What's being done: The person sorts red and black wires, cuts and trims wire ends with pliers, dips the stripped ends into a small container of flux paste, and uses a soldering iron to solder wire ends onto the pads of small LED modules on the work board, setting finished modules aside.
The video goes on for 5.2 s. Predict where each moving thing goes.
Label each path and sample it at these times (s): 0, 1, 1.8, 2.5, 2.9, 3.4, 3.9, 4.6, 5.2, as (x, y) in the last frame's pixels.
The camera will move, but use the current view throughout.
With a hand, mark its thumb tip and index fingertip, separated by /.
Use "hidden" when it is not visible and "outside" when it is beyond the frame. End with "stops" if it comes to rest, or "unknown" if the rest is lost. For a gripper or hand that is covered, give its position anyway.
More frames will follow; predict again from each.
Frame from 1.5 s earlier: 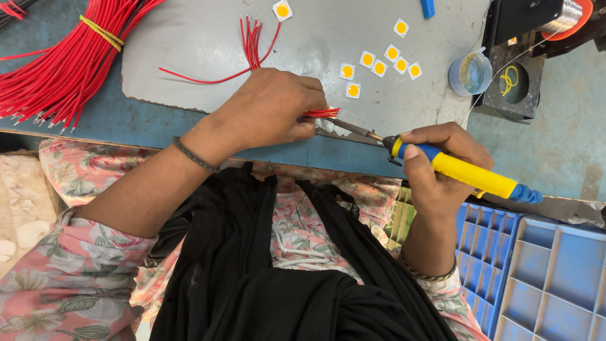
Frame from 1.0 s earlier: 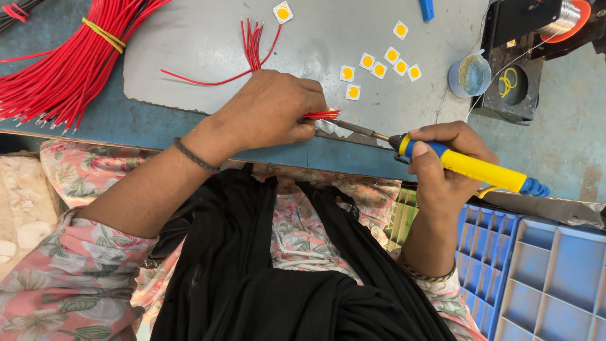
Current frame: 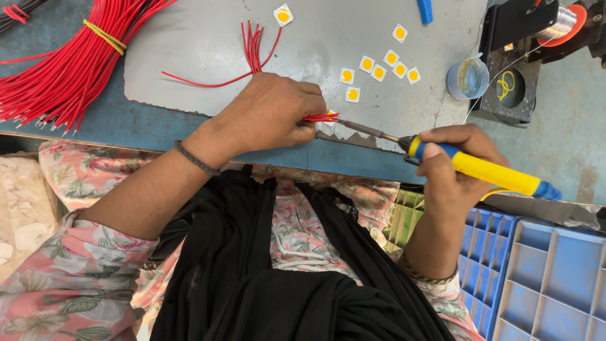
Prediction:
yellow and blue soldering iron: (460, 162) (381, 103) (370, 106) (477, 169) (454, 168) (452, 165) (456, 163) (461, 163) (438, 122)
small bunch of red wires: (259, 73) (248, 75) (260, 75) (261, 74) (261, 73) (261, 73) (261, 74) (263, 74) (228, 64)
white and yellow LED module: (330, 116) (305, 21) stops
white and yellow LED module: (352, 95) (343, 113) (337, 114) (337, 114) (337, 114) (337, 114) (337, 114) (337, 114) outside
left hand: (307, 128)/(312, 114) (313, 104)/(319, 84) (316, 128)/(326, 112) (314, 124)/(327, 109) (313, 123)/(326, 108) (313, 125)/(326, 108) (315, 126)/(327, 109) (315, 125)/(327, 110) (283, 56)/(280, 42)
right hand: (435, 143)/(434, 141) (345, 119)/(370, 85) (341, 122)/(358, 89) (474, 156)/(469, 142) (435, 155)/(433, 143) (429, 151)/(426, 144) (433, 149)/(432, 138) (437, 149)/(433, 141) (436, 137)/(446, 99)

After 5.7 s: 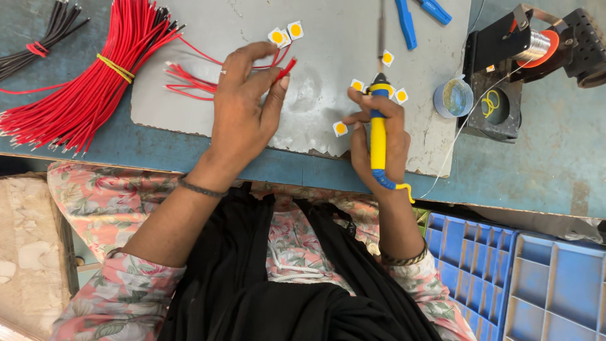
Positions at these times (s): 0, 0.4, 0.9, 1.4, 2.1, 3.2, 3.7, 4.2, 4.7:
yellow and blue soldering iron: (379, 114) (367, 115) (366, 114) (368, 113) (461, 178) (444, 175) (444, 174) (437, 178) (444, 176)
small bunch of red wires: (225, 88) (244, 100) (260, 94) (261, 95) (262, 96) stops
white and yellow LED module: (291, 46) (303, 58) (323, 63) stops
left hand: (285, 82)/(283, 73) (301, 127)/(301, 114) (315, 133)/(316, 121) (317, 135)/(324, 121) (316, 133)/(324, 122) (319, 136)/(321, 123) stops
right hand: (358, 122)/(369, 98) (344, 133)/(357, 105) (339, 134)/(356, 104) (341, 135)/(357, 107) (462, 167)/(457, 156) (428, 159)/(430, 158) (426, 160)/(428, 157) (415, 163)/(421, 156) (421, 161)/(428, 153)

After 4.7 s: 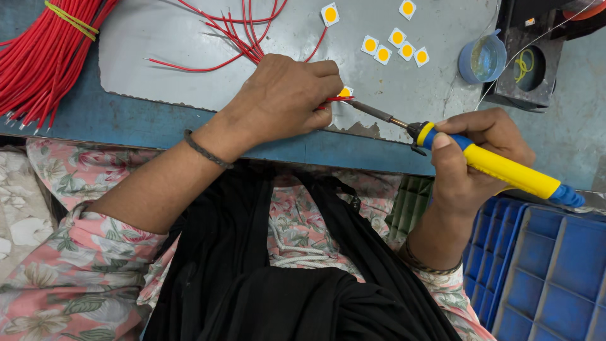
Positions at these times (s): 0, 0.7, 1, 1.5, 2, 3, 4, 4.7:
yellow and blue soldering iron: (470, 154) (466, 154) (484, 155) (472, 82) (410, 67) (387, 78) (483, 159) (470, 158)
small bunch of red wires: (261, 61) (261, 61) (261, 60) (261, 62) (244, 51) (257, 56) (264, 64) (265, 65)
white and yellow LED module: (346, 94) (346, 94) (346, 94) (344, 94) outside hidden hidden hidden
white and yellow LED module: (370, 45) (370, 45) (370, 45) (370, 45) (357, 77) (345, 91) stops
left hand: (325, 107)/(324, 94) (326, 107)/(325, 94) (325, 107)/(323, 94) (324, 106)/(325, 93) (315, 38)/(312, 27) (327, 101)/(325, 91) (327, 111)/(327, 94) (329, 115)/(326, 95)
right hand: (443, 136)/(452, 126) (439, 135)/(446, 127) (460, 136)/(464, 128) (464, 97)/(480, 63) (387, 87)/(401, 57) (352, 96)/(375, 72) (493, 151)/(494, 135) (455, 144)/(454, 134)

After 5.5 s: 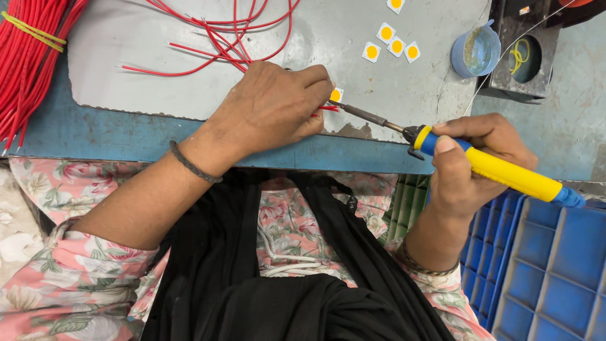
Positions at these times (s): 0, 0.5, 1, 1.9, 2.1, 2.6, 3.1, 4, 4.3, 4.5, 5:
yellow and blue soldering iron: (468, 157) (465, 155) (489, 153) (403, 60) (393, 60) (380, 64) (369, 78) (479, 156) (461, 157) stops
small bunch of red wires: (249, 66) (248, 65) (250, 65) (219, 45) (230, 49) (234, 55) (244, 56) (246, 58) stops
white and yellow LED module: (335, 96) (335, 96) (335, 96) (318, 3) stops
white and yellow LED module: (371, 52) (371, 52) (371, 52) (349, 79) (346, 81) (342, 81) (332, 91) stops
left hand: (315, 112)/(314, 95) (315, 114)/(314, 97) (315, 113)/(310, 98) (300, 38)/(294, 29) (317, 64)/(320, 46) (312, 91)/(306, 82) (312, 105)/(314, 91) (313, 111)/(316, 89) stops
right hand: (446, 141)/(446, 131) (441, 137)/(442, 126) (476, 138)/(475, 124) (382, 72)/(390, 50) (349, 86)/(376, 52) (338, 91)/(363, 59) (341, 102)/(352, 74) (470, 141)/(463, 134) (442, 140)/(440, 135) (440, 138)/(437, 133) (437, 135)/(435, 128)

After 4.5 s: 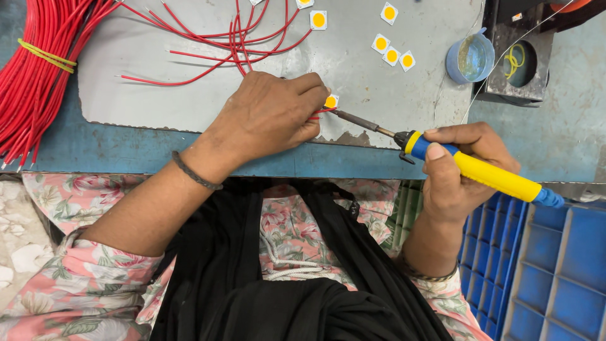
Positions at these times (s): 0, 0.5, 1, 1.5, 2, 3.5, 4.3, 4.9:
yellow and blue soldering iron: (458, 162) (457, 161) (458, 163) (454, 158) (467, 154) (372, 83) (372, 86) (383, 94)
small bunch of red wires: (247, 72) (248, 73) (248, 73) (248, 72) (249, 72) (226, 64) (242, 73) (240, 75)
white and yellow LED module: (305, 2) (305, 2) (305, 2) (305, 2) (305, 2) outside (285, 3) (288, 7)
white and yellow LED module: (319, 20) (319, 20) (319, 20) (319, 20) (319, 20) (303, 10) hidden hidden
white and yellow LED module: (330, 101) (330, 101) (330, 101) (330, 101) (330, 101) (318, 22) (322, 28) (322, 28)
white and yellow LED module: (381, 44) (381, 44) (381, 44) (381, 44) (381, 44) (338, 108) (329, 103) (329, 103)
left hand: (313, 122)/(314, 102) (314, 121)/(312, 103) (313, 121)/(311, 103) (314, 120)/(312, 104) (314, 119)/(312, 103) (308, 74)/(304, 68) (311, 112)/(310, 105) (312, 111)/(314, 102)
right hand: (436, 145)/(434, 140) (433, 142)/(431, 135) (433, 146)/(432, 139) (430, 138)/(431, 130) (444, 133)/(441, 131) (333, 108)/(359, 72) (339, 109)/(358, 82) (356, 108)/(374, 83)

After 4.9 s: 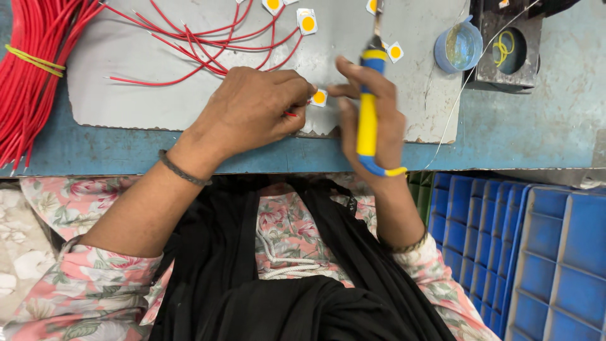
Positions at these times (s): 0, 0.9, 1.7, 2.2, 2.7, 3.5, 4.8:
yellow and blue soldering iron: (371, 85) (570, 156) (570, 153) (530, 151) (457, 142) (447, 140) (469, 136)
right hand: (345, 101)/(361, 74) (568, 140)/(556, 142) (565, 139)/(559, 139) (524, 140)/(521, 126) (439, 132)/(430, 123) (421, 129)/(417, 118) (451, 128)/(444, 116)

